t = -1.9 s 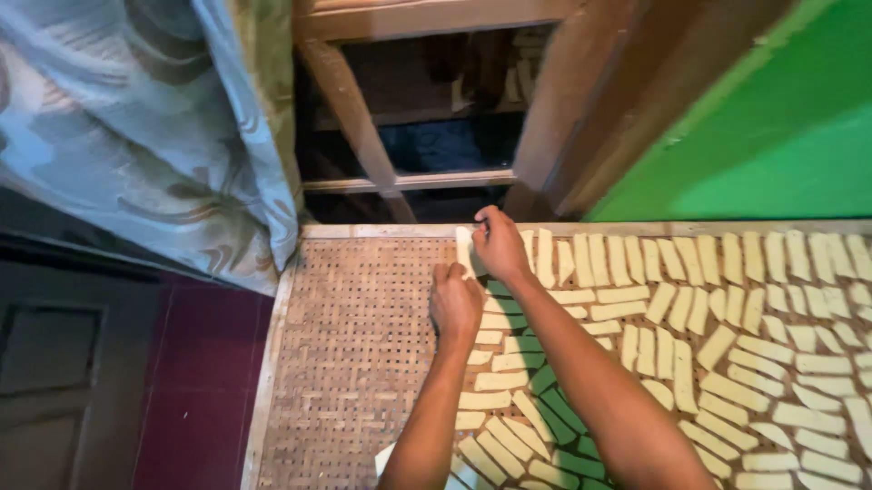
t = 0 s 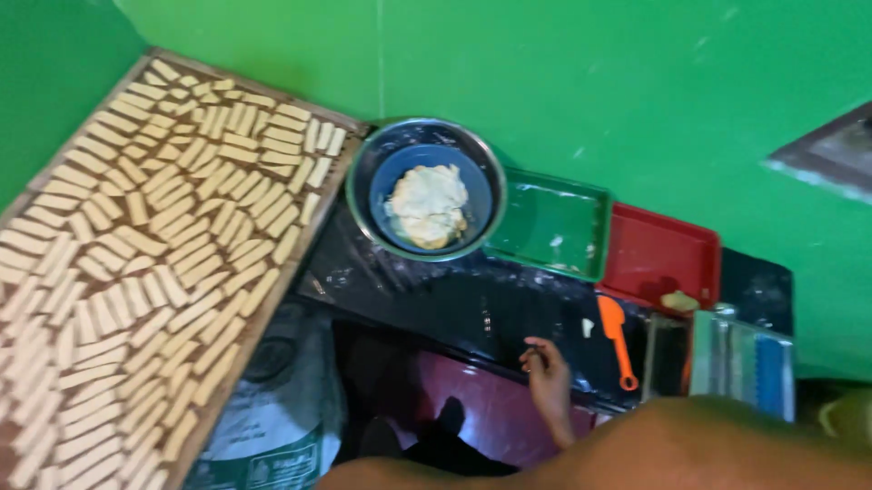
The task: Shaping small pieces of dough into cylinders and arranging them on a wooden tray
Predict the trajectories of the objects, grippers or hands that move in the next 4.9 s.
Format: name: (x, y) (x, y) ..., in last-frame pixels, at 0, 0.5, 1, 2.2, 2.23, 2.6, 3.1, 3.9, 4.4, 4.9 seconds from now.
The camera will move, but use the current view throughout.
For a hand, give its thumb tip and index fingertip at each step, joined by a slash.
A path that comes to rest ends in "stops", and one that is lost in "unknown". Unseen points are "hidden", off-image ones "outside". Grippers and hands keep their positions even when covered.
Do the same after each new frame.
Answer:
right hand: (532, 356)/(525, 342) (577, 407)/(572, 392) (594, 347)/(601, 335) (517, 326)/(513, 314) (516, 326)/(512, 314) (504, 273)/(499, 263) (438, 244)/(456, 222) (433, 229)/(438, 232) (433, 242)/(433, 233) (442, 244)/(445, 248)

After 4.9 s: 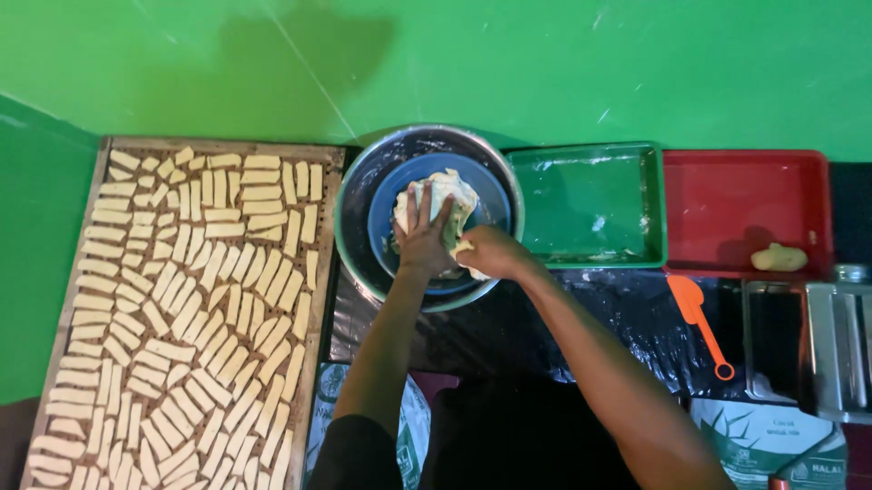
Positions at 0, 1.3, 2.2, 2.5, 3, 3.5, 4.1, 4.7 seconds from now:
small lump of white dough: (473, 259) (585, 244) (603, 233) (607, 245) (617, 268) (601, 267) (607, 268) (614, 269)
left hand: (459, 258)/(450, 194) (458, 248)/(435, 188) (593, 197)/(611, 174) (594, 195)/(616, 176) (617, 219)/(612, 194) (584, 234)/(597, 221) (606, 235)/(604, 204) (595, 229)/(593, 192)
right hand: (458, 254)/(463, 254) (618, 231)/(611, 212) (641, 209)/(626, 198) (621, 233)/(616, 219) (650, 233)/(636, 183) (626, 235)/(621, 181) (636, 252)/(634, 183) (673, 252)/(635, 185)

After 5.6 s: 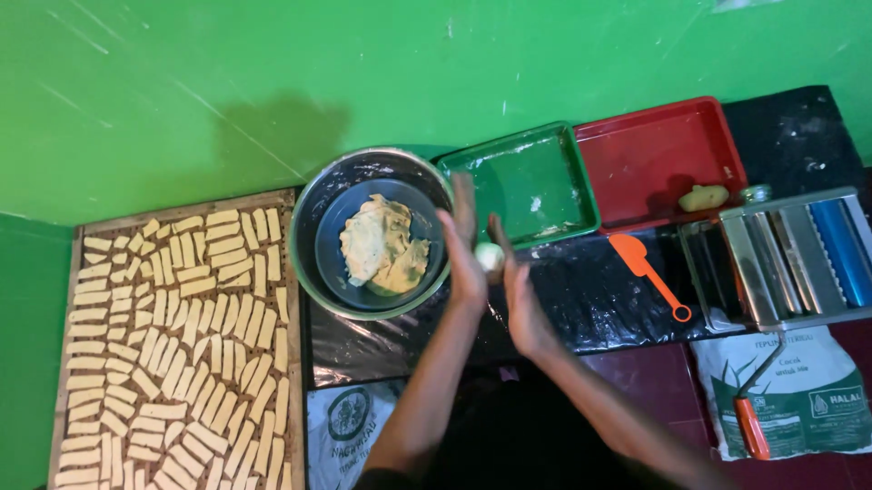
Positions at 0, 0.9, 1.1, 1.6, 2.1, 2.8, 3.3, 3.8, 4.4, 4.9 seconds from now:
small lump of white dough: (488, 256) (503, 254) (526, 246) (497, 255) (485, 265) (519, 222) (470, 183) (477, 176) stops
left hand: (441, 208)/(458, 173) (466, 215)/(484, 193) (489, 231)/(510, 208) (454, 226)/(501, 216) (465, 238)/(480, 246) (495, 270)/(477, 252) (506, 273)/(492, 264) (488, 280)/(492, 270) (403, 280)/(399, 231) (395, 270)/(399, 238)
right hand: (507, 249)/(496, 217) (550, 213)/(521, 201) (575, 196)/(551, 182) (519, 217)/(513, 195) (506, 255)/(503, 227) (526, 235)/(523, 213) (491, 198)/(472, 177) (456, 210)/(442, 197) (416, 272)/(409, 258) (413, 278)/(420, 266)

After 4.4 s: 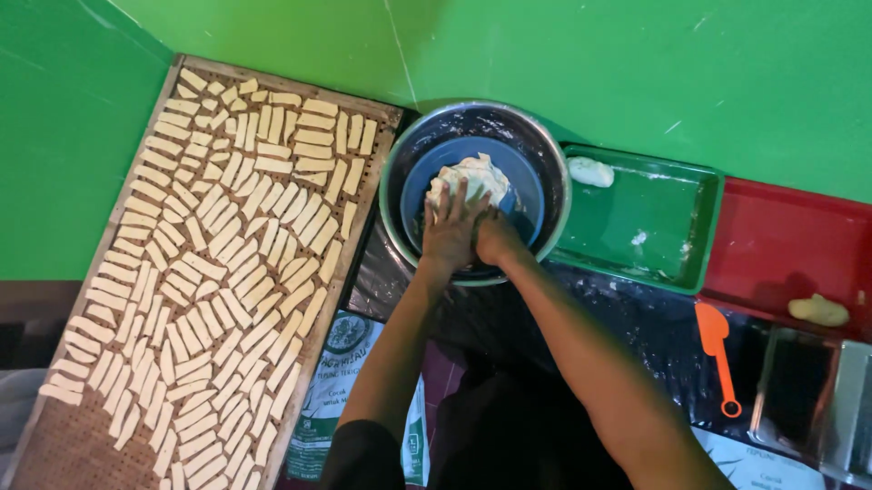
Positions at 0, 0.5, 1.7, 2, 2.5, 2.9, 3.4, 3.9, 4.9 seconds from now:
small lump of white dough: hidden hidden (479, 243) (488, 250) (500, 247) (539, 227) (549, 255) (574, 261) (600, 295)
left hand: (466, 242)/(486, 193) (462, 229)/(482, 199) (464, 248)/(479, 199) (466, 255)/(476, 198) (469, 246)/(478, 195) (474, 238)/(486, 194) (518, 228)/(553, 200) (569, 232)/(583, 220) (567, 259)/(572, 217)
right hand: (483, 241)/(482, 223) (475, 243)/(484, 234) (484, 251)/(484, 249) (482, 248)/(484, 247) (504, 248)/(495, 231) (547, 237)/(543, 208) (570, 240)/(552, 249) (595, 261)/(594, 235) (637, 288)/(617, 229)

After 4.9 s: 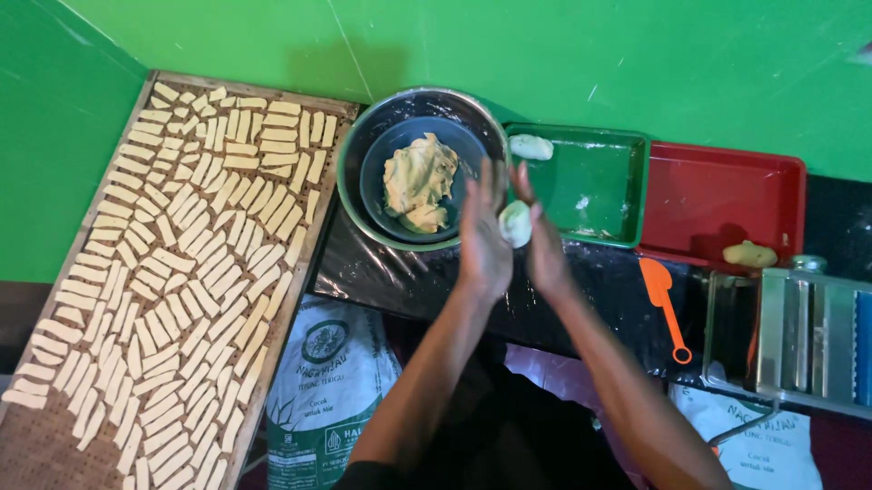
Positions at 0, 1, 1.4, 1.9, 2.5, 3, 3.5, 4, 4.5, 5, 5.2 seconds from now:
small lump of white dough: (515, 223) (490, 230) (494, 230) (510, 225) (513, 225) (481, 234) (470, 226) (495, 225) (500, 227) (496, 217) (496, 220)
left hand: (475, 186)/(488, 161) (470, 162)/(471, 134) (483, 186)/(476, 156) (463, 180)/(470, 154) (493, 205)/(499, 181) (433, 187)/(465, 151) (421, 159)/(443, 125) (455, 184)/(483, 152) (469, 200)/(495, 180) (485, 199)/(508, 188) (462, 193)/(503, 187)
right hand: (539, 207)/(526, 166) (525, 232)/(494, 183) (502, 200)/(509, 162) (521, 185)/(511, 156) (538, 174)/(517, 140) (527, 229)/(489, 181) (512, 245)/(479, 189) (531, 202)/(512, 160) (522, 190)/(520, 152) (515, 173)/(525, 130) (583, 167)/(577, 138)

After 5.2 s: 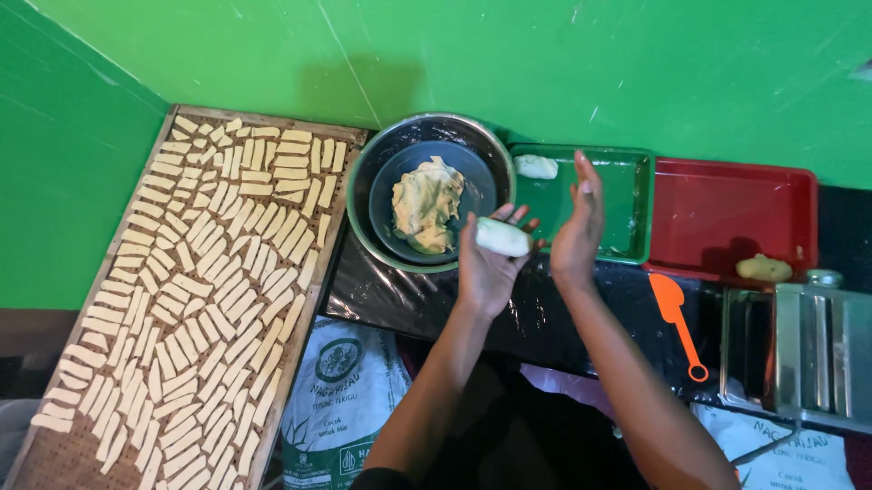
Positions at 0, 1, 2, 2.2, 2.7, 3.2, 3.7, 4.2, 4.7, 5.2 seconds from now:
small lump of white dough: (501, 237) (499, 255) (493, 252) (480, 262) (481, 266) (481, 260) (487, 254) (501, 244) (501, 252) (504, 257)
left hand: (466, 211)/(507, 204) (478, 210)/(504, 197) (459, 210)/(475, 183) (454, 205)/(473, 177) (430, 199)/(446, 158) (428, 193)/(459, 156) (447, 208)/(480, 177) (465, 217)/(496, 194) (475, 231)/(501, 204) (475, 238)/(502, 221)
right hand: (585, 183)/(578, 155) (507, 243)/(486, 178) (521, 238)/(485, 196) (512, 275)/(470, 220) (520, 277)/(483, 223) (519, 265)/(492, 209) (509, 261)/(502, 208) (593, 175)/(582, 142) (504, 275)/(503, 235) (511, 274)/(512, 238)

